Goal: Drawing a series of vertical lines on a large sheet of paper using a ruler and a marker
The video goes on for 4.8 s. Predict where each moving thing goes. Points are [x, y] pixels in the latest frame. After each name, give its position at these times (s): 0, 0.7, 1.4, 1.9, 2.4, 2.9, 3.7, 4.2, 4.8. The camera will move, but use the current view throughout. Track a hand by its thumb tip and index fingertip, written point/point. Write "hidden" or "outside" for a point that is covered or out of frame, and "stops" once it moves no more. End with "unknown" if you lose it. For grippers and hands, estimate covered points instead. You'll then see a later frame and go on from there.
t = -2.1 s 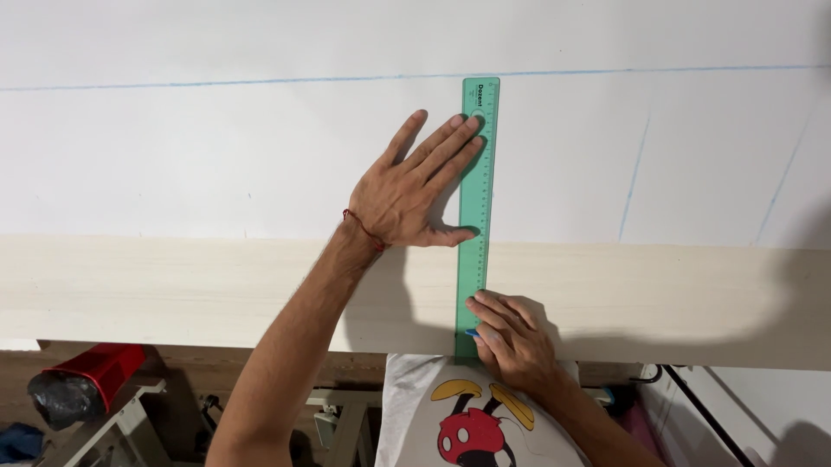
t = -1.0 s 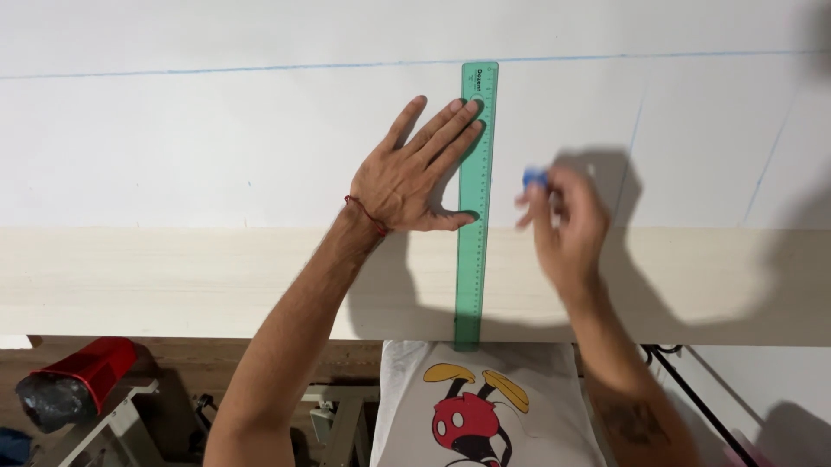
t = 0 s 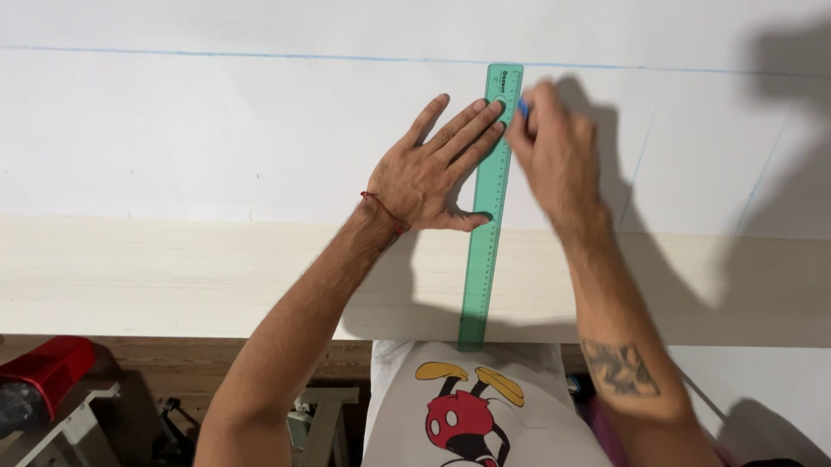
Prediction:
green plastic ruler: [488, 209] [487, 210] [482, 219] [383, 229] [369, 213] [366, 211] [367, 202] [357, 211] [353, 206]
blue marking chalk: [523, 109] [527, 66] [483, 280] [419, 327] [377, 314] [374, 311] [378, 309] [401, 84] [389, 62]
left hand: [496, 223]/[502, 120] [497, 223]/[504, 122] [494, 226]/[499, 126] [392, 236]/[375, 138] [370, 227]/[365, 119] [369, 233]/[367, 123] [370, 231]/[368, 121] [366, 224]/[364, 117] [358, 223]/[361, 113]
right hand: [517, 114]/[525, 117] [521, 76]/[532, 64] [481, 293]/[487, 289] [417, 332]/[421, 319] [382, 315]/[386, 310] [374, 322]/[381, 312] [381, 318]/[387, 310] [398, 93]/[411, 74] [393, 67]/[392, 68]

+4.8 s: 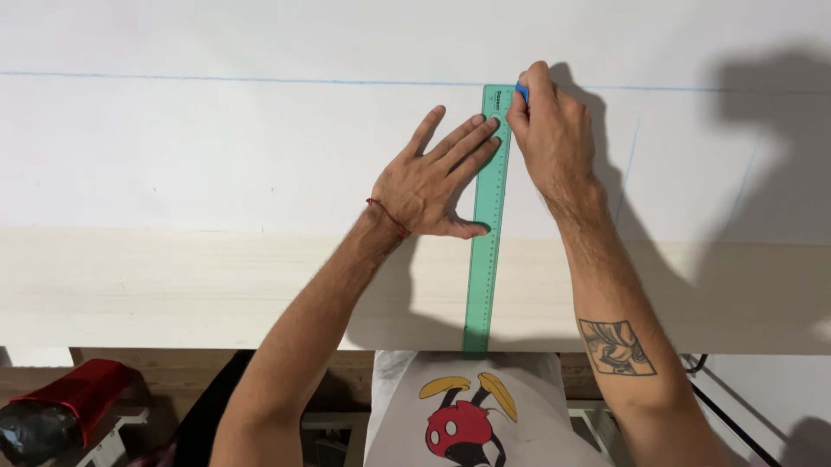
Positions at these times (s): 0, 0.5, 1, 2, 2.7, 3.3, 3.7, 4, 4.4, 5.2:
green plastic ruler: [487, 221] [484, 227] [480, 233] [369, 224] [370, 217] [363, 218] [360, 225] [359, 222] [357, 224] [355, 232]
blue marking chalk: [522, 91] [508, 261] [503, 259] [375, 330] [375, 330] [408, 234] [394, 92] [392, 88] [388, 167] [382, 296]
left hand: [494, 236]/[498, 135] [494, 239]/[500, 140] [486, 245]/[489, 146] [374, 245]/[370, 142] [374, 243]/[373, 140] [365, 242]/[368, 139] [363, 241]/[366, 138] [367, 239]/[365, 137] [366, 241]/[367, 138] [363, 248]/[361, 147]
right hand: [522, 95]/[527, 96] [499, 266]/[508, 262] [496, 264]/[505, 248] [375, 339]/[379, 328] [380, 333]/[383, 329] [406, 250]/[412, 234] [393, 97]/[400, 92] [393, 92]/[397, 92] [378, 179]/[388, 167] [376, 300]/[385, 284]

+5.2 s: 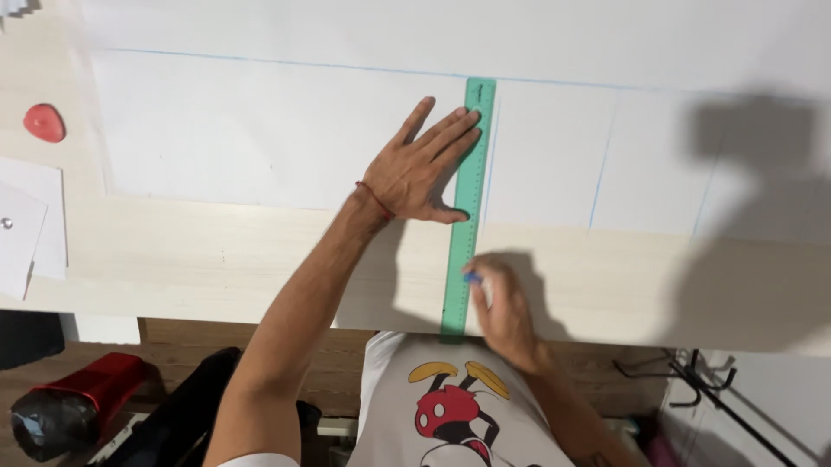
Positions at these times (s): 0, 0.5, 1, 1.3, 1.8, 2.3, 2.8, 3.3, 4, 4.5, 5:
green plastic ruler: [466, 209] [357, 201] [364, 192] [363, 191] [364, 192] [364, 190] [365, 193] [351, 193] [348, 191] [350, 197] [354, 195]
blue marking chalk: [471, 276] [363, 315] [356, 305] [357, 306] [357, 309] [357, 310] [360, 311] [386, 76] [381, 148] [403, 163] [387, 66]
left hand: [473, 224]/[478, 129] [355, 215]/[355, 118] [360, 211]/[364, 115] stops
right hand: [467, 279]/[473, 265] [366, 311]/[371, 306] [361, 303]/[368, 304] [361, 304]/[367, 304] [363, 302]/[366, 304] [363, 303]/[369, 307] [365, 307]/[369, 303] [385, 81]/[392, 78] [372, 145]/[383, 141] [388, 173]/[405, 175] [388, 68]/[390, 67]

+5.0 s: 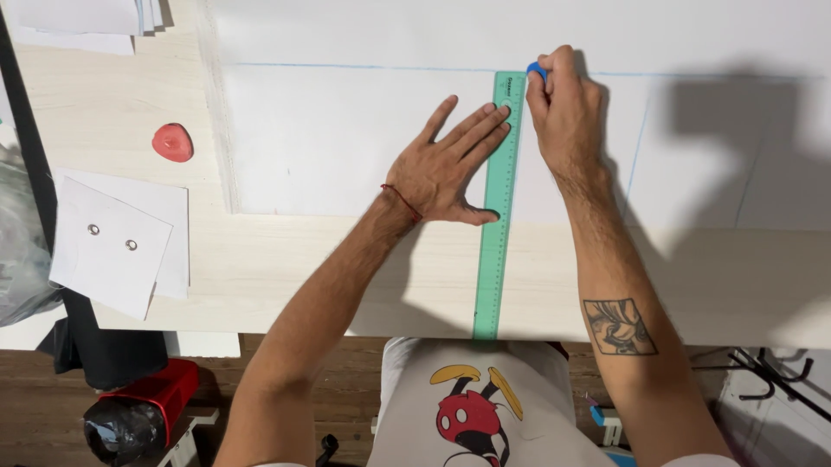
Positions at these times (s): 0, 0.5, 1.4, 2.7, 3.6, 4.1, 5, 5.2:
green plastic ruler: [497, 208] [483, 223] [384, 215] [381, 202] [370, 203] stops
blue marking chalk: [536, 71] [501, 308] [382, 313] [385, 310] [401, 71] [399, 193] [402, 76] [402, 171]
left hand: [504, 223]/[507, 121] [492, 230]/[491, 133] [391, 225]/[386, 131] [381, 220]/[380, 126] stops
right hand: [535, 74]/[542, 72] [508, 316]/[505, 296] [380, 316]/[387, 305] [390, 310]/[396, 308] [400, 72]/[406, 68] [399, 182]/[402, 185] [402, 80]/[407, 78] [393, 177]/[402, 166]

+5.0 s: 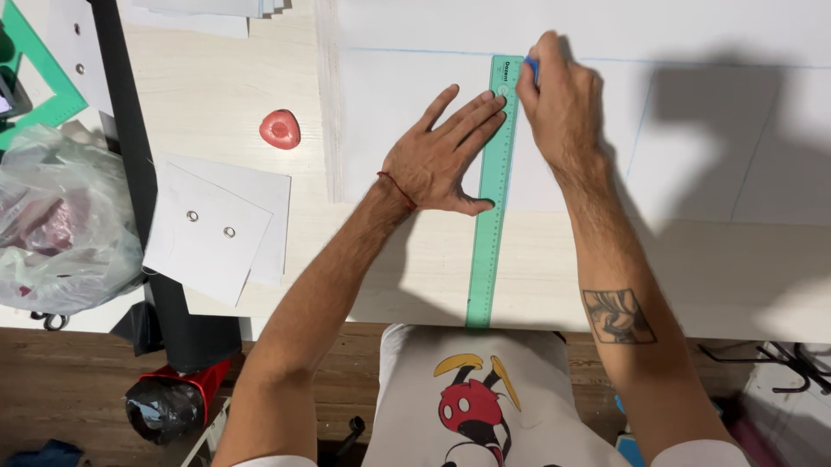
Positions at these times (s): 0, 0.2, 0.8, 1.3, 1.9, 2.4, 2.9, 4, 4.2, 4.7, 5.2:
green plastic ruler: [493, 193] [494, 198] [410, 192] [381, 199] [381, 192] [381, 190] [377, 193] [382, 192] [381, 193] [380, 196] [381, 183]
blue marking chalk: [531, 66] [523, 164] [425, 308] [390, 312] [389, 308] [387, 307] [413, 146] [406, 129] [402, 54] [426, 114] [452, 305]
left hand: [500, 213]/[503, 112] [502, 212]/[507, 114] [419, 206]/[412, 111] [390, 209]/[384, 120] [389, 199]/[385, 115] [390, 198]/[386, 115] [386, 199]/[384, 114] [384, 205]/[382, 113] [383, 204]/[380, 113] [383, 202]/[387, 117] [370, 269]/[342, 239]
right hand: [529, 70]/[538, 69] [513, 170]/[523, 159] [428, 308]/[431, 302] [391, 314]/[399, 306] [390, 312]/[396, 302] [389, 312]/[396, 301] [406, 158]/[418, 143] [403, 135]/[415, 134] [401, 57]/[408, 58] [432, 121]/[434, 105] [457, 306]/[451, 303]

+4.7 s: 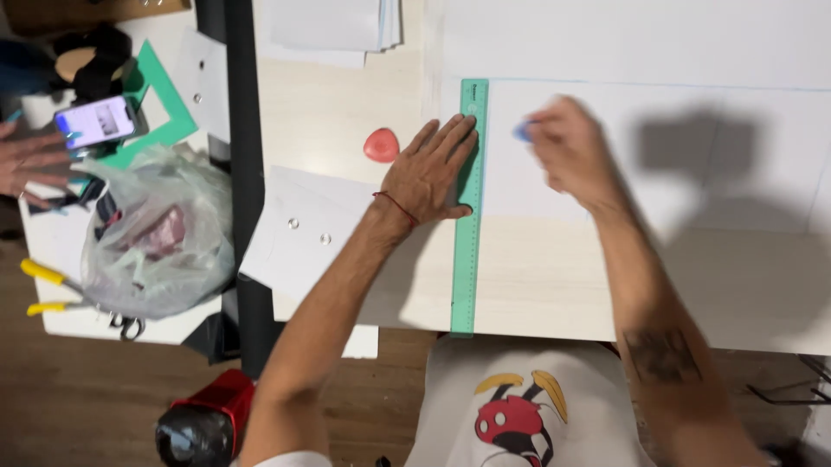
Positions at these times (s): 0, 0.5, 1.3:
green plastic ruler: [469, 208] [464, 197] [375, 233]
blue marking chalk: [523, 131] [529, 316] [480, 264]
left hand: [469, 214]/[482, 135] [448, 280]/[425, 249] [410, 262]/[388, 244]
right hand: [529, 137]/[531, 123] [535, 316]/[526, 315] [482, 269]/[485, 251]

